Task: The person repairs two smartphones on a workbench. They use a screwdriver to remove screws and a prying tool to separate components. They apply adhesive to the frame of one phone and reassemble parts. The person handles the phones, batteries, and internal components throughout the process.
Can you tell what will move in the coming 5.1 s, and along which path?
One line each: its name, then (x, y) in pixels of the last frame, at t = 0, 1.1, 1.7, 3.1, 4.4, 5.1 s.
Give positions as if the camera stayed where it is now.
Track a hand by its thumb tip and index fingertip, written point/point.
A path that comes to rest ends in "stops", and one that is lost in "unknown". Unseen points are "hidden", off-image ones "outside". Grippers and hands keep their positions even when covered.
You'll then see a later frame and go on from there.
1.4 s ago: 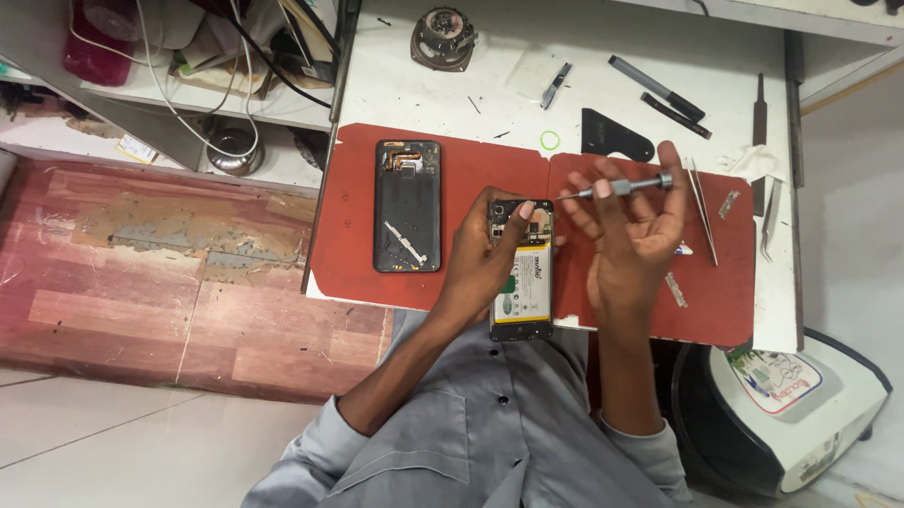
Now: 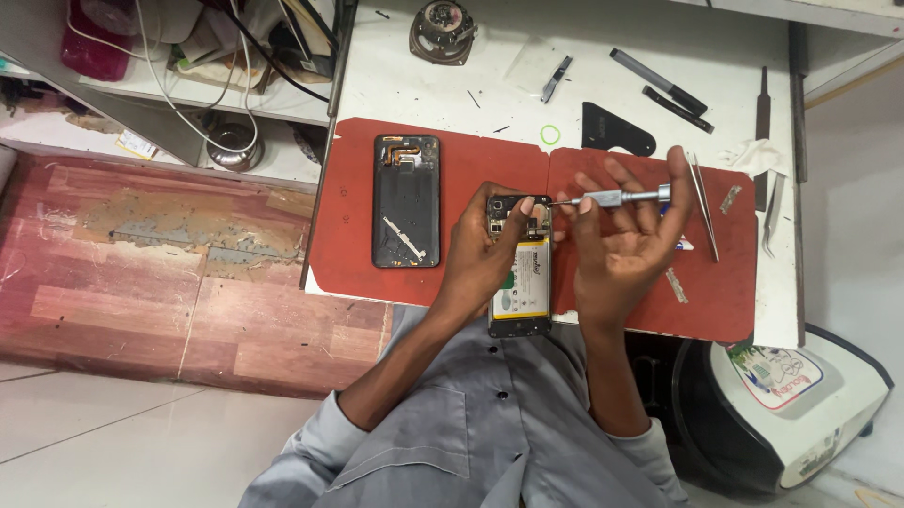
opened smartphone with exposed battery: (518, 267) (514, 269) (518, 268) (516, 268) (522, 292) (520, 266)
silver precision screwdriver: (607, 199) (564, 203) (569, 198) (571, 192) (439, 176) (500, 158)
left hand: (530, 200)/(528, 208) (519, 204)/(517, 209) (520, 201)/(518, 208) (514, 197)/(519, 207) (529, 229)/(520, 202) (521, 211)/(522, 191)
right hand: (584, 200)/(675, 159) (569, 203)/(575, 162) (581, 198)/(590, 155) (577, 198)/(596, 153) (433, 192)/(438, 111) (507, 157)/(535, 86)

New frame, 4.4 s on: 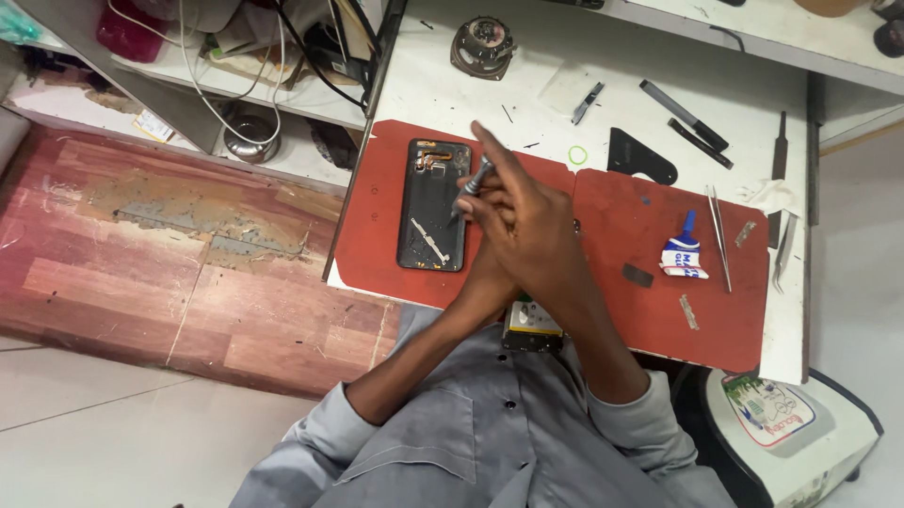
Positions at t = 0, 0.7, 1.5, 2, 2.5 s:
opened smartphone with exposed battery: (534, 308) (534, 282) stops
silver precision screwdriver: (472, 188) (532, 176) (610, 210) (582, 214) (581, 212)
left hand: (546, 247)/(539, 220) (540, 229)/(541, 209) (523, 201)/(560, 214) (510, 195)/(565, 206) (511, 195)/(564, 207)
right hand: (463, 203)/(479, 126) (541, 176)/(572, 111) (614, 199)/(656, 162) (585, 202)/(626, 163) (578, 203)/(625, 162)

